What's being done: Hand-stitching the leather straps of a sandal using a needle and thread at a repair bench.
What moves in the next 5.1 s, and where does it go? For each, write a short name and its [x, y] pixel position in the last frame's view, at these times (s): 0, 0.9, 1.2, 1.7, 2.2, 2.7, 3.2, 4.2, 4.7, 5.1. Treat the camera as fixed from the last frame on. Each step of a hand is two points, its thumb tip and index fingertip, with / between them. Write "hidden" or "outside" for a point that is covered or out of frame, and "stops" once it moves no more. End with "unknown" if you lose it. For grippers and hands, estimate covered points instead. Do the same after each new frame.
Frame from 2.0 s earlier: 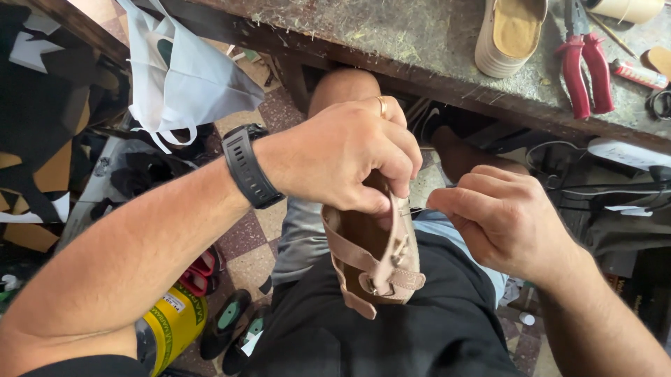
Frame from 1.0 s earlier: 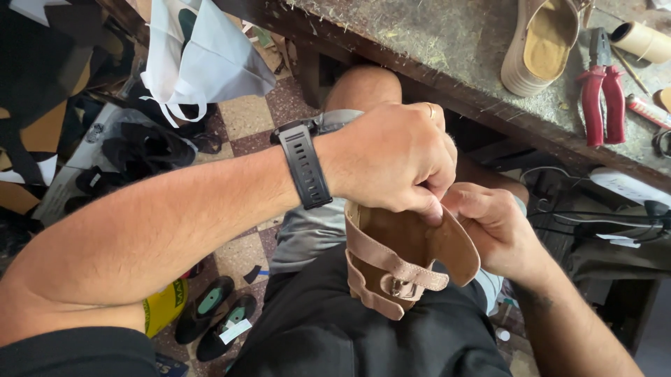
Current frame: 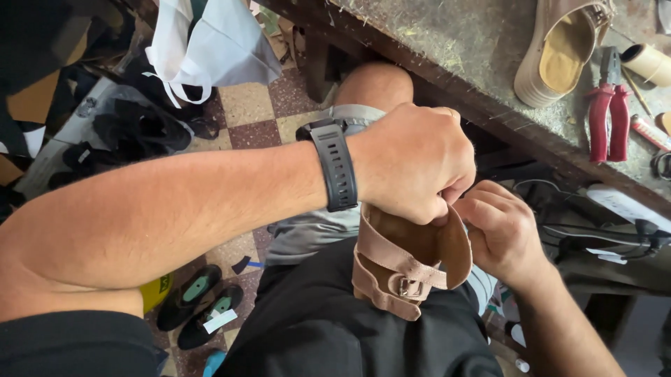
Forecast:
pink leather buckle sandal: [407, 249] [393, 246] [397, 242] [395, 229] [387, 229] [382, 235] [371, 217] [382, 129] [379, 123] [391, 123]
sewing needle with thread: [451, 211] [449, 220] [438, 220] [418, 221] [415, 239] [411, 261] [392, 219] [412, 222] [416, 182] [404, 169]
left hand: [435, 195]/[430, 203] [428, 199]/[430, 209] [432, 199]/[428, 204] [434, 197]/[421, 184] [431, 191]/[421, 187] [423, 186]/[416, 190] [406, 176]/[399, 179] [350, 131]/[346, 112] [350, 110]/[339, 120] [359, 110]/[345, 130]
right hand: [461, 205]/[454, 216] [464, 207]/[454, 217] [457, 212]/[445, 223] [454, 228]/[454, 216] [429, 233]/[413, 219] [397, 301]/[413, 258] [346, 239]/[387, 203] [522, 296]/[530, 275] [411, 223]/[398, 219] [432, 179]/[408, 210]

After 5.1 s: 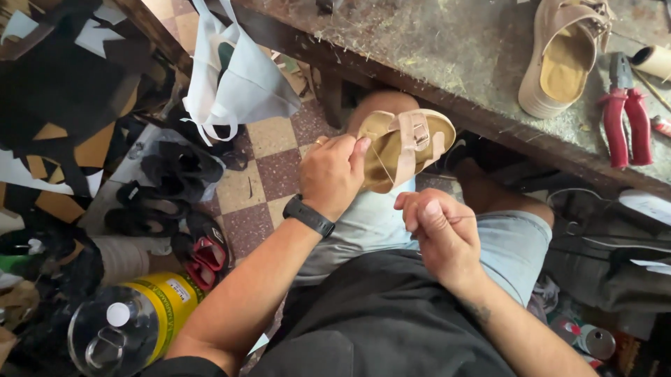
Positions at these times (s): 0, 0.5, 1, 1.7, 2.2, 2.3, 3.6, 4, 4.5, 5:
pink leather buckle sandal: [396, 150] [395, 152] [401, 160] [401, 155] [404, 156] [404, 159] [400, 157] [404, 156] [406, 156] [406, 166]
sewing needle with thread: [404, 194] [436, 209] [409, 175] [388, 166] [390, 166] [390, 166] [391, 164] [392, 165] hidden hidden
left hand: [364, 140]/[353, 159] [360, 145]/[362, 145] [371, 153]/[364, 161] [367, 151]/[361, 161] [372, 155]/[372, 154] [375, 168]/[377, 156] [373, 153]/[372, 155] [377, 150]/[374, 154] [376, 164]/[380, 156] [379, 177]/[388, 167]
right hand: [430, 202]/[412, 232] [501, 250]/[488, 238] [434, 194]/[416, 182] [403, 180]/[397, 174] [404, 181]/[396, 179] [407, 185]/[402, 195] [404, 178]/[397, 174] [404, 177]/[398, 174] [406, 181]/[398, 189] [407, 184]/[401, 207]

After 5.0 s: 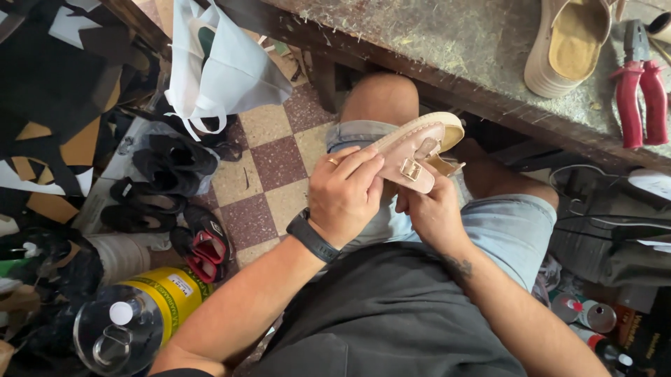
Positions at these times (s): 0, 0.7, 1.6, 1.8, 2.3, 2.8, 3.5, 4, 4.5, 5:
right hand: [406, 173]/[400, 197] [404, 176]/[403, 189] [401, 181]/[393, 171] [412, 191]/[400, 187] [411, 180]/[405, 181] [410, 179]/[403, 181] [408, 181]/[405, 188] [414, 187]/[411, 205] [407, 180]/[405, 184] [407, 182]/[406, 180]

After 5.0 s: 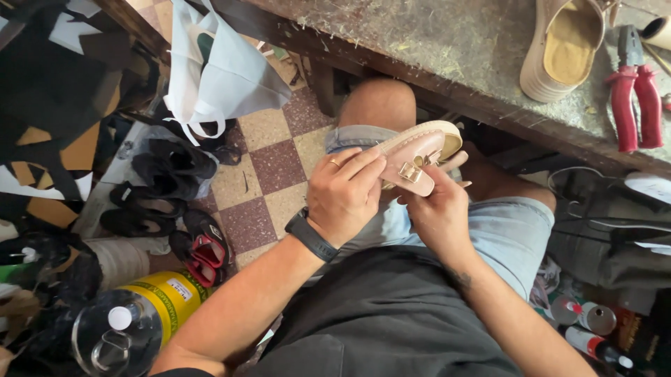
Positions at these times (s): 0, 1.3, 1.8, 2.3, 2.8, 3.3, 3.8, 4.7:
pink leather buckle sandal: [405, 158] [393, 178] [406, 187] [397, 164] [350, 188] [387, 262] [392, 279] [393, 303]
sewing needle with thread: hidden [379, 155] [412, 107] [407, 146] [401, 186] [396, 226] [500, 229] [469, 261]
left hand: [375, 167]/[385, 161] [382, 171]/[383, 171] [386, 178]/[388, 180] [365, 154]/[372, 160] [337, 143]/[340, 144] [407, 204]/[389, 209] [409, 217]/[405, 220] [396, 223]/[407, 257]
right hand: [405, 184]/[403, 182] [384, 147]/[381, 142] [401, 89]/[408, 85] unknown

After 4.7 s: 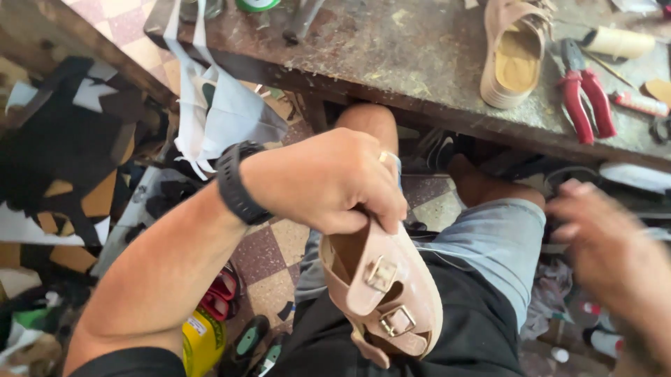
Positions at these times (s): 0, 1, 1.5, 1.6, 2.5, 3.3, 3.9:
pink leather buckle sandal: [377, 278] [409, 290] [408, 289] [399, 286] [404, 279] [403, 281] [407, 287]
sewing needle with thread: [461, 254] [425, 257] [425, 250] [426, 243] hidden hidden hidden
left hand: [373, 210]/[385, 236] [412, 226]/[381, 246] [399, 212]/[394, 240] [388, 210]/[397, 239] [427, 231]/[411, 222] [422, 230]/[398, 222] [425, 234]/[408, 223]
right hand: [573, 235]/[547, 215] [481, 237]/[442, 236] [475, 229]/[441, 234] [462, 231]/[441, 230] [430, 240]/[435, 234] [464, 218]/[446, 217] [429, 241]/[430, 236]

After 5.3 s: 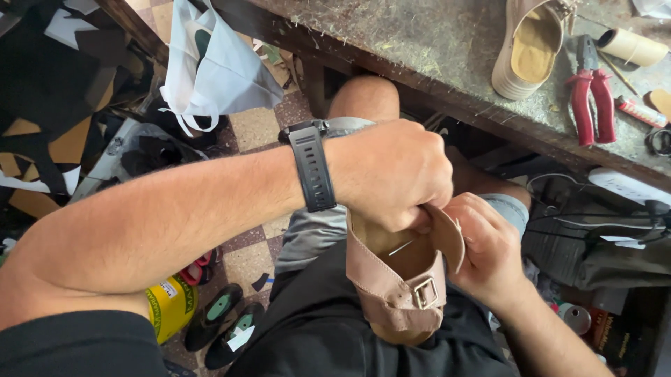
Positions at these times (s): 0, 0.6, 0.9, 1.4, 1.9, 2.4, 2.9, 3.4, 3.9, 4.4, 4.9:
pink leather buckle sandal: [398, 264] [390, 274] [379, 255] [360, 135] [345, 108] [377, 95] [369, 113] [364, 125] [379, 175] [429, 170] [429, 170]
sewing needle with thread: [401, 247] [402, 242] [404, 238] [523, 230] [490, 226] [464, 131] [397, 167] [391, 194] [555, 237] [432, 151] [420, 164]
left hand: [424, 216]/[412, 207] [397, 192]/[389, 198] [396, 200]/[391, 198] [346, 120]/[348, 123] [323, 112]/[322, 109] [340, 121]/[345, 106] [353, 147]/[355, 111] [367, 148]/[359, 115] [343, 161]/[332, 173] [383, 150]/[396, 134] [424, 138]/[428, 142]
right hand: [432, 226]/[438, 226] [404, 245]/[399, 238] [418, 288]/[394, 270] [537, 241]/[534, 225] [597, 316]/[616, 298] [375, 142]/[375, 129] [386, 226]/[388, 237] [388, 231]/[404, 250] [582, 205]/[574, 168] [446, 172]/[441, 152] [422, 171]/[406, 177]

